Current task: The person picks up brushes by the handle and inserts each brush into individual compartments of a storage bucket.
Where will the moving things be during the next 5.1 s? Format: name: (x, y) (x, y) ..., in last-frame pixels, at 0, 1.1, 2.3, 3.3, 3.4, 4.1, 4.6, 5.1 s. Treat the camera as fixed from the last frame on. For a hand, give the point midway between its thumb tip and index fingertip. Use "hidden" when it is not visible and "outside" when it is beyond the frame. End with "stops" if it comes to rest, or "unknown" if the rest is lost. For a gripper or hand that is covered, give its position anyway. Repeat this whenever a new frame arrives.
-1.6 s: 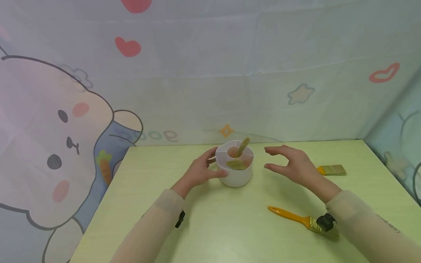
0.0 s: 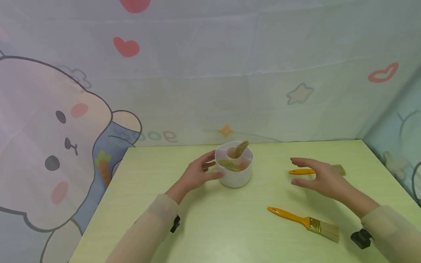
right hand: (285, 168) (292, 174) (297, 196) (302, 181) (303, 179) (306, 176) (306, 176) (311, 178)

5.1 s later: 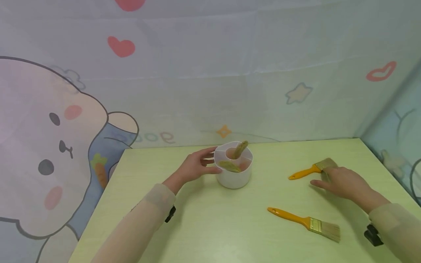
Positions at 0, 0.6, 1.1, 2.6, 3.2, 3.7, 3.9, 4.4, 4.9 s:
small orange-handled paintbrush: (314, 169) (313, 168) (310, 168) (306, 167) stops
right hand: (310, 178) (309, 174) (305, 173) (301, 166) stops

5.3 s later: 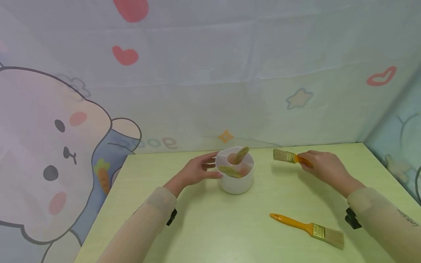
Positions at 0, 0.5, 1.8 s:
small orange-handled paintbrush: (297, 159) (278, 141) (251, 145)
right hand: (293, 160) (274, 145) (247, 146)

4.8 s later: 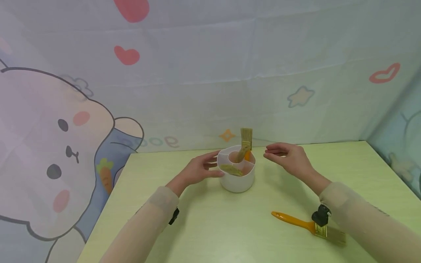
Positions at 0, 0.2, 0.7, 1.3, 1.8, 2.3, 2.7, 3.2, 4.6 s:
large orange-handled paintbrush: (310, 226) (310, 226) (310, 226) (310, 226) (310, 226) (310, 226) (310, 226) (310, 226) (307, 217)
right hand: (261, 151) (264, 153) (271, 156) (277, 170) (283, 183) (288, 191) (290, 201) (291, 210) (295, 212)

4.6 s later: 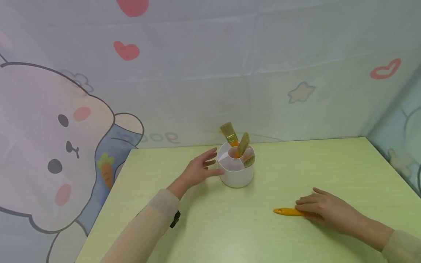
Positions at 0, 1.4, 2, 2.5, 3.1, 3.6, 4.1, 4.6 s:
large orange-handled paintbrush: (305, 213) (309, 206) (306, 202) (307, 199) (306, 198) (303, 195) (298, 194) (295, 194)
right hand: (294, 207) (306, 210) (305, 207) (307, 204) (303, 201) (296, 196) (290, 193) (290, 191)

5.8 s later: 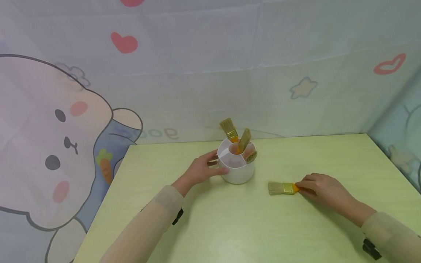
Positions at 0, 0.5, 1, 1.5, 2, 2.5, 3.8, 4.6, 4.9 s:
large orange-handled paintbrush: (296, 188) (295, 185) (290, 169) (284, 160) (273, 153) (263, 150) (238, 144) (231, 151) (233, 154)
right hand: (291, 186) (290, 183) (286, 170) (276, 161) (270, 157) (261, 154) (237, 148) (230, 153) (231, 156)

